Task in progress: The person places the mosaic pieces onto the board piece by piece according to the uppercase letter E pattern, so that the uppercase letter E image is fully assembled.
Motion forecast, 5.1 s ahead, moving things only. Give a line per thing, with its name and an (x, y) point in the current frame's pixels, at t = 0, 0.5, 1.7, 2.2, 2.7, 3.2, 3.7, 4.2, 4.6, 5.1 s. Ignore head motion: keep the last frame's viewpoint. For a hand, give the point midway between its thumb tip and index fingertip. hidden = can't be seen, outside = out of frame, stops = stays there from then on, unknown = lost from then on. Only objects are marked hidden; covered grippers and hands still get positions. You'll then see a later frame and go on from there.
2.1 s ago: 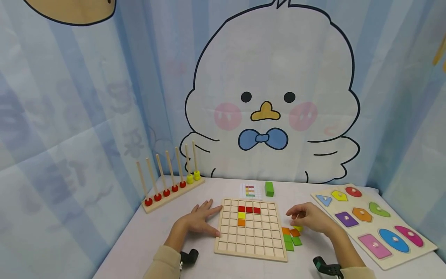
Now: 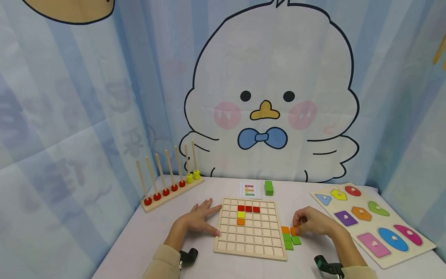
orange square tile: (293, 231) (287, 218) (257, 207) (252, 209) (250, 218) (249, 222) stops
right hand: (295, 228) (286, 214) (258, 207) (253, 210) (250, 217) (249, 221) (250, 222) (257, 210) (267, 207) (278, 211)

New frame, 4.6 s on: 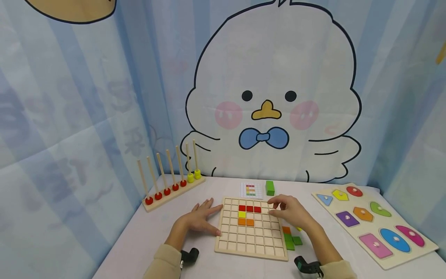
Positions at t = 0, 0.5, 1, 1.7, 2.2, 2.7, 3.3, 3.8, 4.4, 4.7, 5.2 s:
orange square tile: (286, 230) (286, 230) (286, 230) (286, 229) (286, 226) (285, 226) (284, 217) (278, 211) (268, 210) (265, 212) (261, 221)
right hand: (269, 207) (279, 212) (284, 221) (286, 228) (285, 224) (284, 224) (281, 213) (278, 209) (270, 208) (266, 211) (261, 219)

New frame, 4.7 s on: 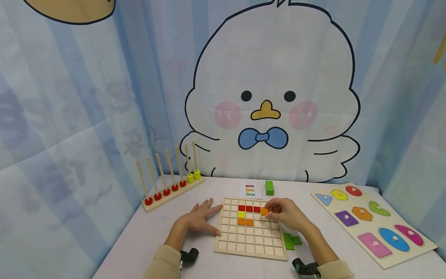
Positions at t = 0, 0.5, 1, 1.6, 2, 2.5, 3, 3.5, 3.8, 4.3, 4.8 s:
orange square tile: (264, 212) (260, 221) stops
yellow square tile: (298, 227) (298, 227) (298, 227) (298, 227) (298, 227) (298, 227) (298, 227) (298, 225) (296, 223) (292, 220) (280, 212)
right hand: (266, 211) (261, 219) (260, 222) (260, 222) (272, 209) (285, 209) (294, 219) (296, 224) (295, 223) (292, 217) (279, 208)

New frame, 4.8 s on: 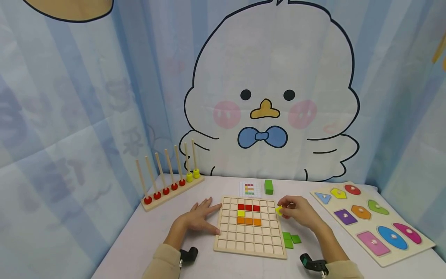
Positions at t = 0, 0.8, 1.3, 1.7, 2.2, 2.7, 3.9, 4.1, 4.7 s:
yellow square tile: (279, 211) (267, 208) (256, 209) (250, 213) (244, 220) (241, 225) stops
right hand: (279, 207) (269, 206) (258, 209) (252, 212) (246, 219) (242, 225) (258, 212) (263, 210) (279, 214)

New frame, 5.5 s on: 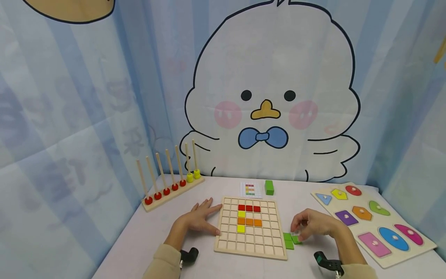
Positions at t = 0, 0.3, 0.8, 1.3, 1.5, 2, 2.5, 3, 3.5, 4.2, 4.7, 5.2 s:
green square tile: (296, 239) (296, 239) (294, 234) (293, 229) (293, 229) (293, 228) (284, 212) (271, 209) (258, 214) (246, 223) (242, 228) (241, 231)
right hand: (295, 234) (297, 237) (297, 234) (292, 229) (292, 228) (292, 226) (283, 209) (272, 208) (259, 213) (247, 224) (244, 228) (243, 231)

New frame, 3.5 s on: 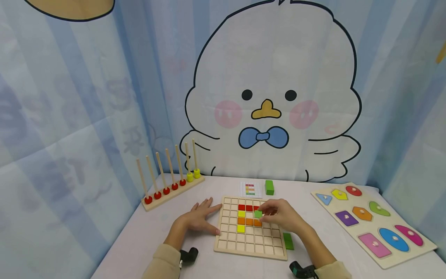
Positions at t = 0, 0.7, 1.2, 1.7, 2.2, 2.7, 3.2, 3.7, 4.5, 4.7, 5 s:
green square tile: (258, 215) (246, 224) (242, 228) (241, 231) (241, 235) stops
right hand: (259, 214) (247, 224) (244, 228) (243, 231) (242, 235) (242, 236) (244, 230) (260, 214) (283, 219) (286, 225) (288, 231)

